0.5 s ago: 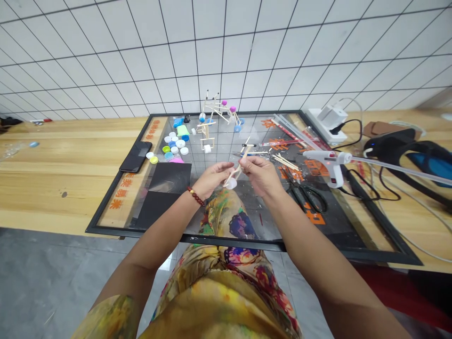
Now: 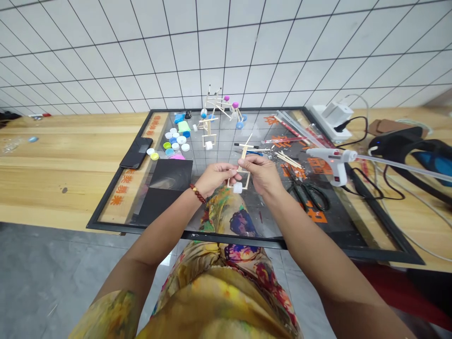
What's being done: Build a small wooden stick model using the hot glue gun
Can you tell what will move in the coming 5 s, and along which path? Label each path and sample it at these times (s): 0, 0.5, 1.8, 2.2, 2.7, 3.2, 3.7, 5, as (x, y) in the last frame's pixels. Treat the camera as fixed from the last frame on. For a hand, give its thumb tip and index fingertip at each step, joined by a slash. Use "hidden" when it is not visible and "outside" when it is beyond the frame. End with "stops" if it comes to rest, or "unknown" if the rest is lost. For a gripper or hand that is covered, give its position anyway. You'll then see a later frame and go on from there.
wooden stick frame with white cap wheel: (240, 173) (237, 174) (243, 167) (237, 170) (241, 167) (227, 140) (225, 147) (240, 169)
left hand: (240, 172)/(238, 172) (240, 172)/(238, 176) (153, 312)/(144, 320) (159, 285)/(171, 269) (252, 161)/(248, 163) (227, 133)/(228, 134) (225, 138)/(226, 138) unknown
right hand: (238, 162)/(243, 162) (234, 164)/(238, 166) (248, 152)/(245, 155) (243, 157)/(241, 158) (249, 154)/(246, 154) (251, 148)/(238, 160) (236, 166)/(243, 146) (253, 157)/(250, 158)

